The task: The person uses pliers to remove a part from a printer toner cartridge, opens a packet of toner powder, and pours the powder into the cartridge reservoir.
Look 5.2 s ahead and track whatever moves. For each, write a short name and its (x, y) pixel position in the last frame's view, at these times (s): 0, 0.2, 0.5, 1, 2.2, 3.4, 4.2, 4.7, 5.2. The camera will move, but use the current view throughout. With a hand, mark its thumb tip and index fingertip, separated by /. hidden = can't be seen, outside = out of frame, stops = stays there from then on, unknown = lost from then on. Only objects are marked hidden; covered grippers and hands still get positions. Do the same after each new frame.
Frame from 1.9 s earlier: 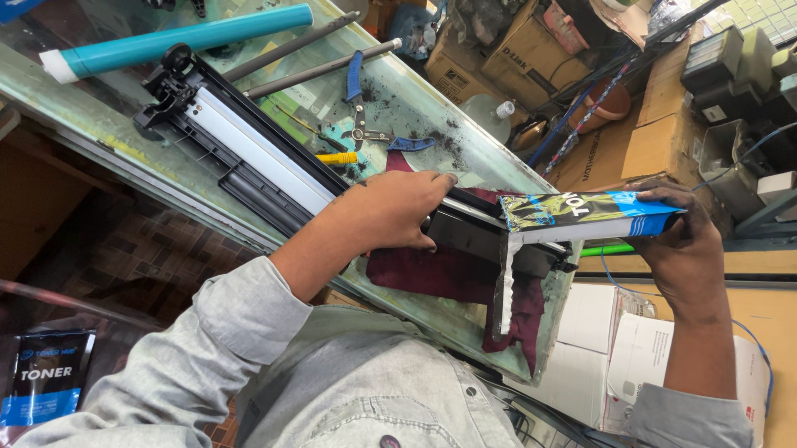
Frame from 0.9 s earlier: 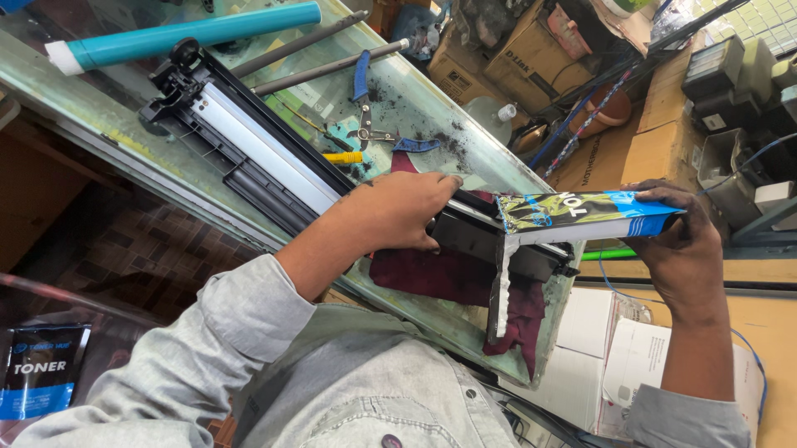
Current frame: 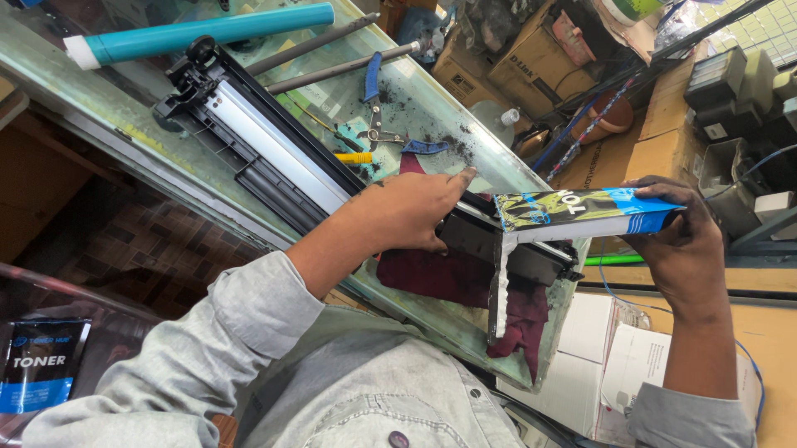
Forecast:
blue and black toner powder packet: (585, 212) (582, 210) (578, 208) (572, 202) (564, 196) (565, 194) (565, 192) (569, 195) (575, 199)
left hand: (439, 253)/(467, 166) (439, 254)/(467, 164) (439, 255)/(467, 163) (439, 255)/(466, 161) (441, 254)/(467, 144) (443, 250)/(470, 133) stops
right hand: (613, 232)/(643, 196) (613, 229)/(640, 193) (608, 226)/(636, 189) (602, 223)/(632, 185) (595, 213)/(624, 177) (595, 213)/(624, 175) (597, 213)/(625, 174) (597, 214)/(626, 177) (602, 220)/(630, 183)

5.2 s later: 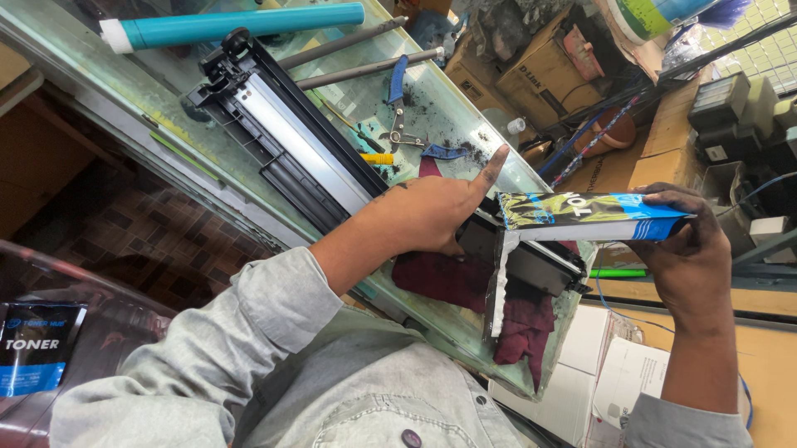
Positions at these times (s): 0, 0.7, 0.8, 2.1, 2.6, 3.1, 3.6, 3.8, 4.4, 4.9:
blue and black toner powder packet: (593, 215) (588, 211) (589, 211) (602, 226) (606, 234) (611, 239) (616, 246) (620, 250) (631, 263) (643, 270)
right hand: (619, 238)/(650, 203) (617, 232)/(648, 200) (618, 232)/(649, 199) (627, 251)/(660, 217) (634, 257)/(666, 230) (640, 261)/(671, 232) (642, 268)/(675, 245) (642, 274)/(676, 252) (651, 284)/(684, 264) (665, 289)/(697, 271)

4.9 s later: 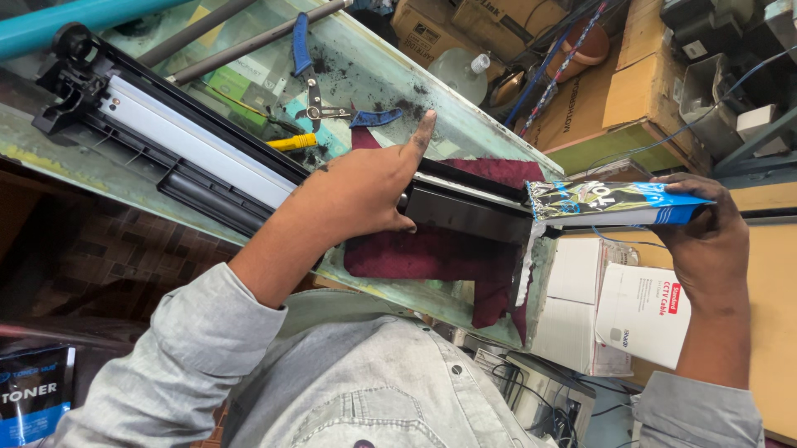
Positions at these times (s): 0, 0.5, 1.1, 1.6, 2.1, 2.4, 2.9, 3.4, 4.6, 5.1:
blue and black toner powder packet: (615, 203) (623, 206) (636, 209) (635, 208) (641, 208) (638, 209) (637, 208) (629, 211) (617, 214) (622, 213)
left hand: (407, 229)/(421, 107) (405, 231)/(423, 126) (404, 231)/(422, 129) (404, 230)/(421, 130) (403, 231)/(420, 132) (405, 230)/(421, 133) (406, 227)/(420, 147) (405, 225)/(412, 157) stops
right hand: (640, 219)/(671, 195) (647, 224)/(680, 198) (656, 229)/(693, 209) (659, 229)/(694, 209) (663, 228)/(697, 208) (659, 228)/(691, 210) (657, 227)/(686, 207) (644, 232)/(672, 208) (630, 240)/(642, 204) (639, 231)/(649, 205)

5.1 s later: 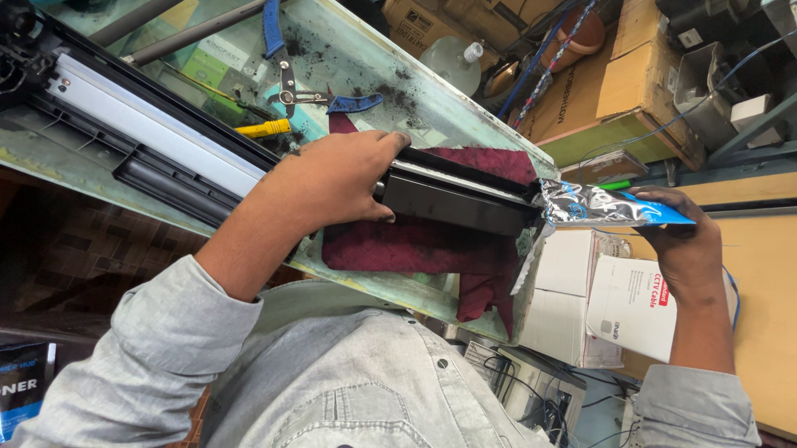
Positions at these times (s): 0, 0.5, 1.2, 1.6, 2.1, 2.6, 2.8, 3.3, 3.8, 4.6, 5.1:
right hand: (630, 225)/(641, 198) (634, 219)/(645, 196) (637, 219)/(646, 195) (637, 221)/(644, 199) (637, 224)/(644, 201) (640, 227)/(647, 206) (641, 227)/(648, 207) (646, 227)/(652, 208) (646, 226)/(651, 206) (644, 220)/(649, 201) (638, 214)/(643, 196)

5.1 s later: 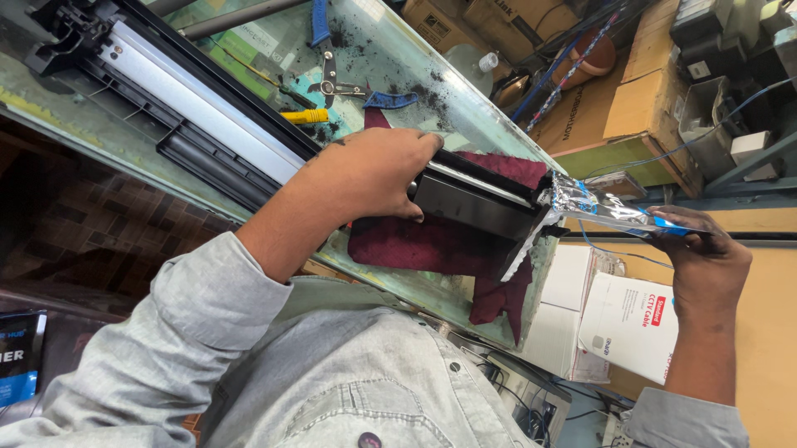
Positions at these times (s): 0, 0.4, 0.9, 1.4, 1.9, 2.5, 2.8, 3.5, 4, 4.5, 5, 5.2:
blue and black toner powder packet: (621, 210) (619, 209) (619, 207) (618, 206) (615, 202) (616, 199) (614, 198) (609, 194) (605, 193) (602, 190) (599, 184) (600, 183)
right hand: (652, 233)/(660, 215) (651, 231)/(661, 217) (650, 230)/(660, 215) (651, 227)/(658, 213) (648, 221)/(657, 209) (649, 220)/(659, 206) (648, 217)/(657, 205) (646, 212)/(656, 202) (647, 206)/(654, 198) (647, 202)/(654, 193) (640, 197)/(648, 186) (641, 196)/(650, 185)

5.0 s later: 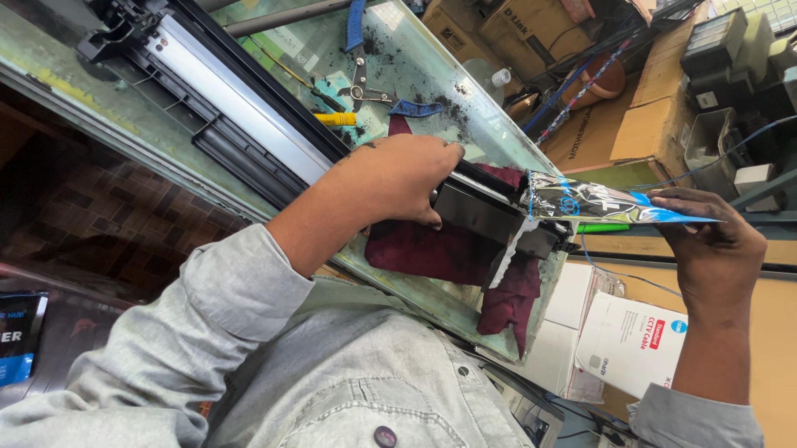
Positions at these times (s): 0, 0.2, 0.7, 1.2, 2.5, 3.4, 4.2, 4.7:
blue and black toner powder packet: (610, 202) (612, 200) (611, 197) (605, 190) (590, 176) (581, 170) (573, 167) (580, 172)
left hand: (434, 227)/(442, 167) (434, 227)/(442, 167) (434, 226)/(442, 167) (433, 228)/(441, 168) (431, 226)/(448, 151) (429, 227)/(454, 132) (432, 225)/(458, 103) (433, 225)/(458, 105)
right hand: (650, 216)/(659, 206) (651, 215)/(661, 205) (651, 208)/(662, 198) (646, 200)/(657, 183) (634, 179)/(644, 163) (623, 173)/(631, 157) (615, 168)/(627, 150) (620, 174)/(629, 158)

